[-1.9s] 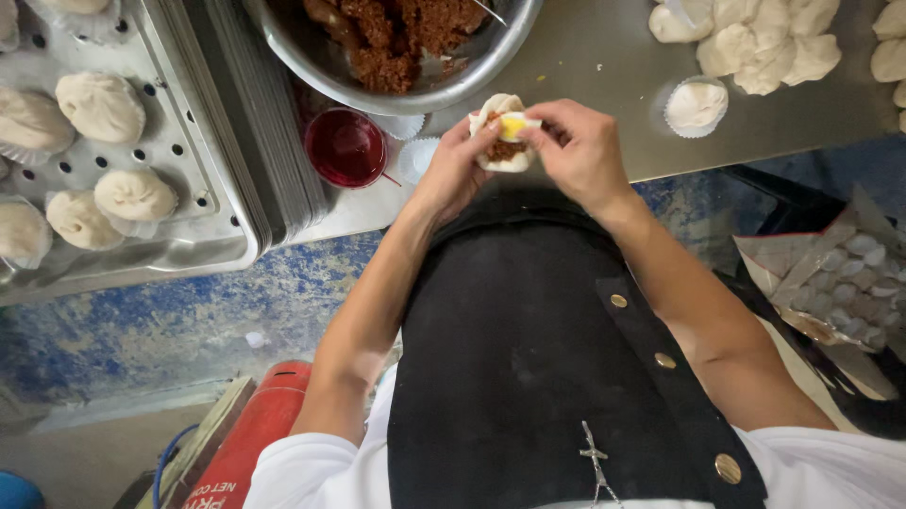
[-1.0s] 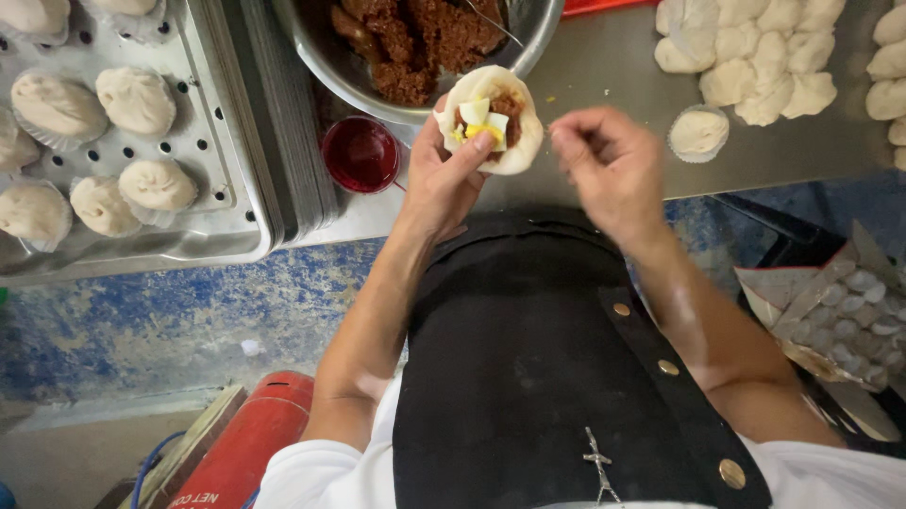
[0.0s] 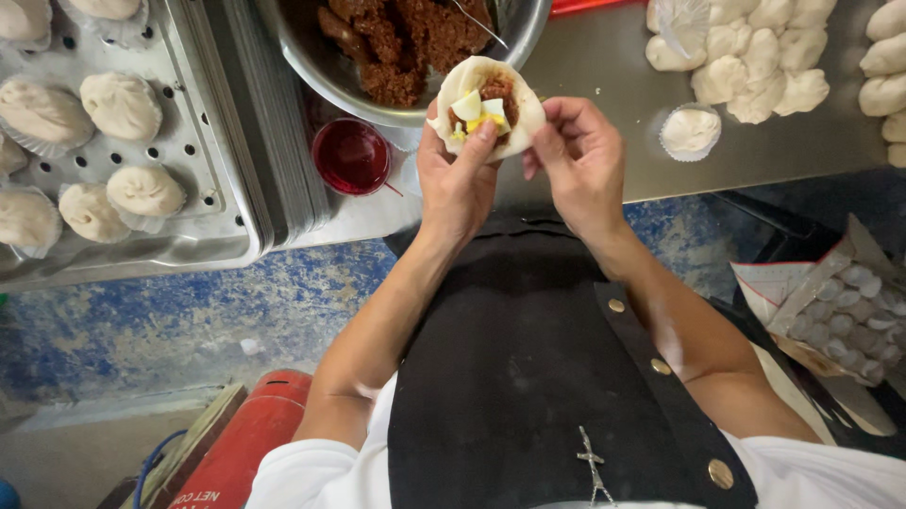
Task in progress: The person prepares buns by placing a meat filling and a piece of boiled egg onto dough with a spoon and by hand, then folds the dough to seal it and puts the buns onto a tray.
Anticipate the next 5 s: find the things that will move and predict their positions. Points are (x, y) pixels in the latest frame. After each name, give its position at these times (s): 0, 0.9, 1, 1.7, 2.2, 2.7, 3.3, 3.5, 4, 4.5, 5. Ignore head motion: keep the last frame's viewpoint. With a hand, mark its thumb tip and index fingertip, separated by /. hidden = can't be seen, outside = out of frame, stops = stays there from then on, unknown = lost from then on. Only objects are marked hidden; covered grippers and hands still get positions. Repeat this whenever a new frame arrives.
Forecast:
white dough bun: (487, 109) (506, 139) (510, 142) (522, 165) (522, 133) (521, 132) (488, 128) (482, 132) (507, 150) (504, 131) (500, 143)
boiled egg wedge: (478, 112) (493, 139) (497, 140) (512, 138) (523, 136) hidden hidden hidden hidden hidden hidden
left hand: (483, 129)/(467, 84) (511, 153)/(506, 101) (517, 151)/(515, 102) (530, 157)/(548, 128) (498, 137)/(481, 54) (504, 140)/(526, 78) (460, 156)/(471, 69) (496, 173)/(479, 77) (488, 169)/(530, 107) (476, 127)/(504, 87) (475, 118)/(514, 105)
right hand: (538, 127)/(536, 115) (538, 146)/(550, 125) (541, 146)/(552, 126) (540, 164)/(551, 145) (551, 132)/(557, 112) (520, 147)/(529, 116) (524, 137)/(509, 112) (526, 142)/(522, 120) (540, 158)/(540, 111) (541, 138)/(547, 117) (531, 145)/(531, 123)

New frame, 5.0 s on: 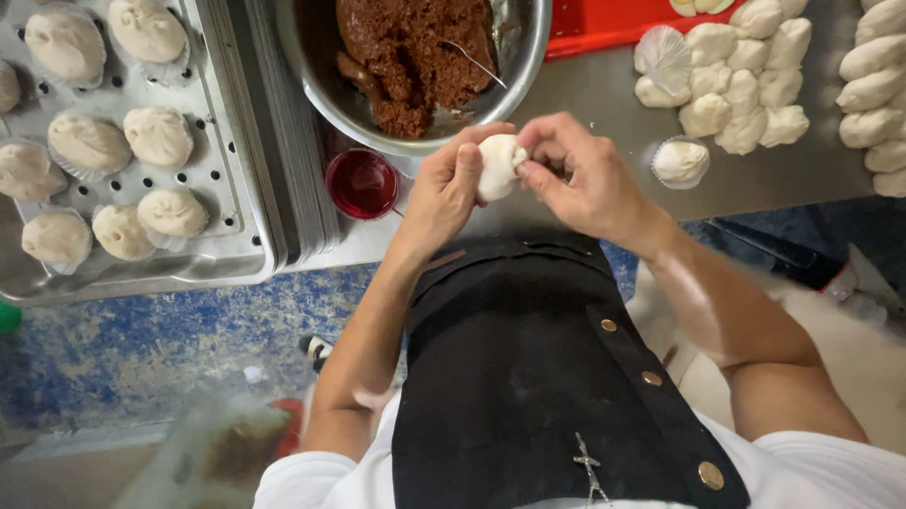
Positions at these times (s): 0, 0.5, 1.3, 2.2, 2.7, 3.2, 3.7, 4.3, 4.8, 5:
white dough bun: (497, 165) (502, 179) (498, 173) (444, 208) (408, 203) (585, 150) (596, 173) stops
white dough bun: (783, 124) (783, 124) (783, 124) (783, 124) (783, 124) hidden hidden (657, 169) (485, 175) (461, 130)
white paper liner: hidden hidden hidden (415, 208) (406, 214) (575, 167) (596, 180) stops
left hand: (474, 142)/(510, 132) (489, 150)/(508, 151) (469, 140)/(490, 154) (324, 202)/(336, 175) (368, 188)/(389, 179) (422, 160)/(437, 176) (422, 170)/(405, 148) (529, 115)/(553, 97) (437, 40)/outside (392, 40)/outside
right hand: (524, 167)/(525, 148) (519, 183)/(521, 168) (490, 205)/(484, 141) (456, 223)/(443, 189) (417, 217)/(403, 186) (558, 171)/(591, 131) unknown

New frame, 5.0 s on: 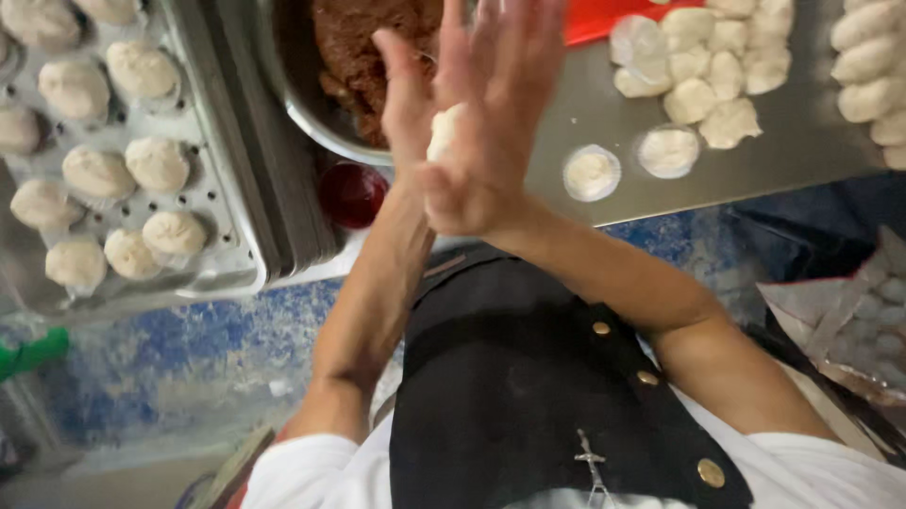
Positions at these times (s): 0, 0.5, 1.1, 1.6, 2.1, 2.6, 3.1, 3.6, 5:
white dough bun: (446, 136) (438, 178) (500, 203) (490, 155) (489, 164) (490, 159) (491, 173) (457, 103) (445, 183)
metal spoon: (451, 61) (449, 59) (446, 56) (458, 81) (469, 105) (457, 87) (471, 100) (477, 103) (469, 121)
left hand: (369, 57)/outside (360, 88)/(421, 39) (495, 205)/(500, 200) (484, 155)/(487, 145) (481, 160)/(486, 151) (486, 159)/(491, 151) (482, 168)/(489, 156) (415, 99)/(443, 79) (427, 170)/(442, 159)
right hand: (401, 126)/outside (474, 183)/(476, 159) (477, 89)/(474, 69) (515, 74)/(510, 64) (510, 120)/(505, 107) (496, 109)/(494, 96) (511, 102)/(498, 97) (522, 141)/(501, 108) (506, 124)/(491, 121)

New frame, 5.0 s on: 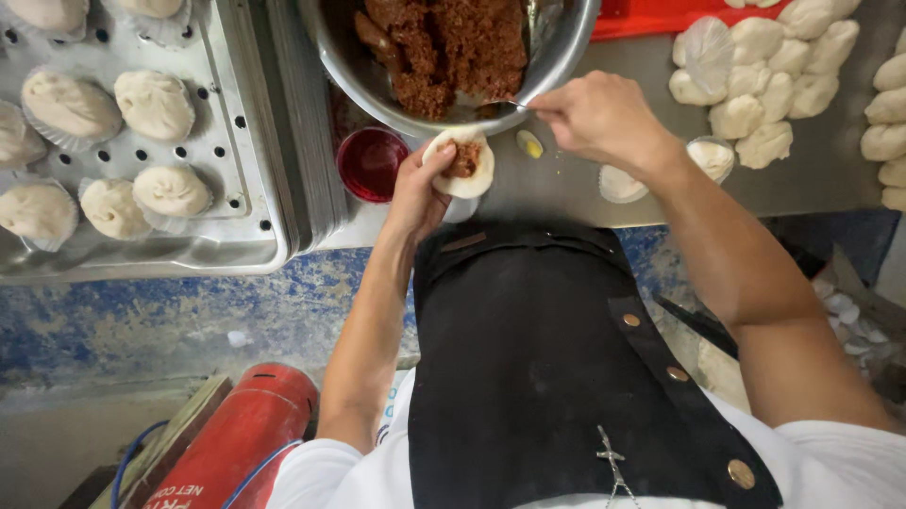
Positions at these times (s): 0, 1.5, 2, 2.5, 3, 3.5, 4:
white dough bun: (460, 161) (468, 88) (436, 103) (442, 127) (474, 125) (517, 130) (520, 142)
metal spoon: (510, 103) (541, 64) (527, 46) (540, 63) stops
left hand: (451, 147)/(466, 136) (471, 81)/(468, 53) (417, 92)/(431, 67) (430, 117)/(444, 96) (447, 114)/(471, 89) (510, 124)/(522, 95) (529, 146)/(529, 102)
right hand: (548, 113)/(530, 106) (572, 137)/(567, 88) (531, 89)/(533, 80) (596, 46)/(596, 46) (510, 139)/(516, 112) (541, 141)/(549, 120) (557, 146)/(561, 124)

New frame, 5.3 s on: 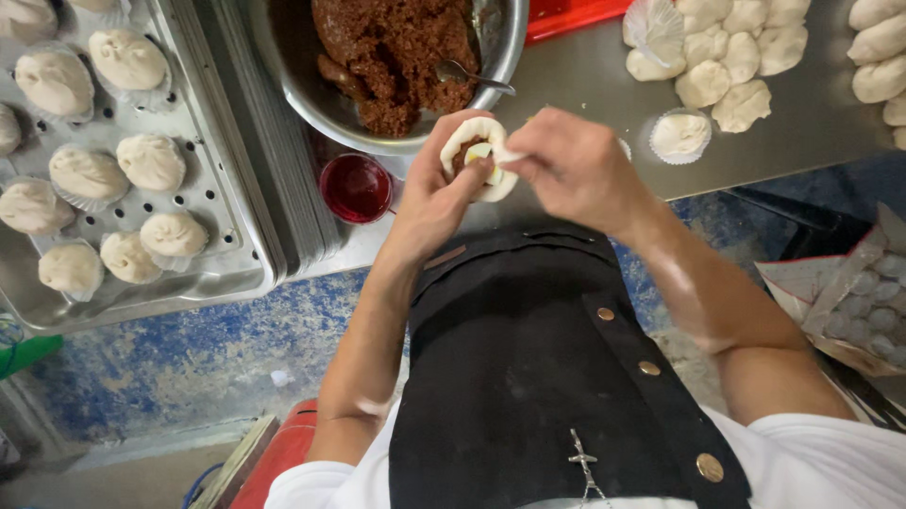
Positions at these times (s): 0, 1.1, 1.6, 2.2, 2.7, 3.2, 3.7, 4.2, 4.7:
white dough bun: (478, 158) (479, 149) (470, 145) (443, 156) (468, 177) (464, 144) (469, 147) (455, 165) (437, 191)
left hand: (486, 166)/(490, 120) (477, 174)/(480, 97) (439, 129)/(473, 92) (414, 189)/(444, 113) (418, 166)/(489, 119) (421, 146)/(461, 99) (436, 124)/(482, 112) (436, 128)/(458, 111) (335, 190)/(336, 148)
right hand: (507, 165)/(509, 145) (497, 172)/(492, 144) (481, 160)/(485, 131) (488, 168)/(482, 143) (498, 177)/(495, 148) (492, 137)/(495, 119) (492, 147)/(496, 125) (476, 165)/(477, 146) (453, 212)/(432, 170)

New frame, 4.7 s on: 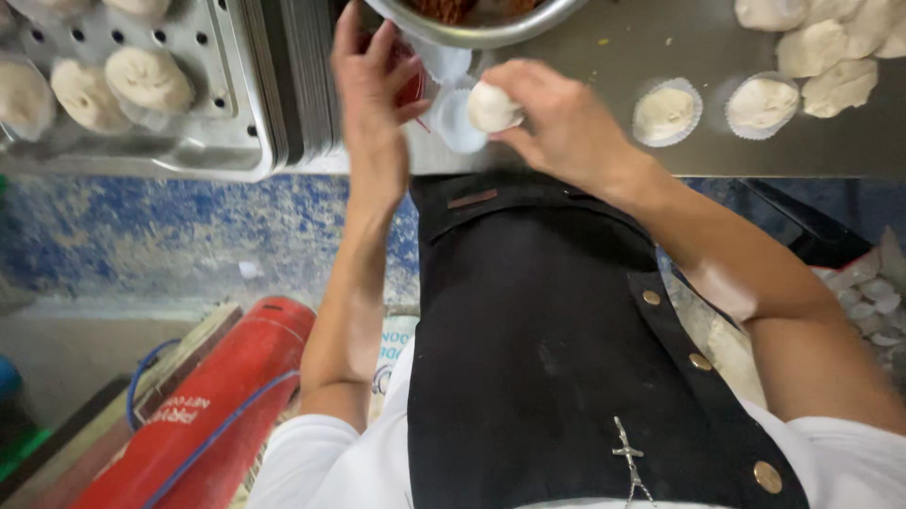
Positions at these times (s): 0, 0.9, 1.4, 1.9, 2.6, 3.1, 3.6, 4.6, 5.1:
white dough bun: (494, 106) (574, 56) (758, 55) stops
white dough piece: (839, 86) (839, 86) (835, 59) (651, 123) (553, 88) (584, 22) (478, 126) (516, 79) outside
metal spoon: outside outside outside outside outside outside outside (540, 13) outside
white paper liner: (459, 119) (561, 69) (755, 63) stops
left hand: (368, 74)/(372, 16) (428, 79)/(452, 52) (579, 94)/(601, 71) outside outside outside/(585, 2) (499, 123)/(504, 121) (519, 62)/(534, 64) outside
right hand: (496, 137)/(488, 77) (556, 102)/(576, 44) (809, 59)/(852, 40) (599, 128)/(616, 97) (533, 42)/outside (604, 88)/(626, 17) (561, 44)/(572, 14) (586, 16)/(566, 6) (601, 40)/(579, 10)

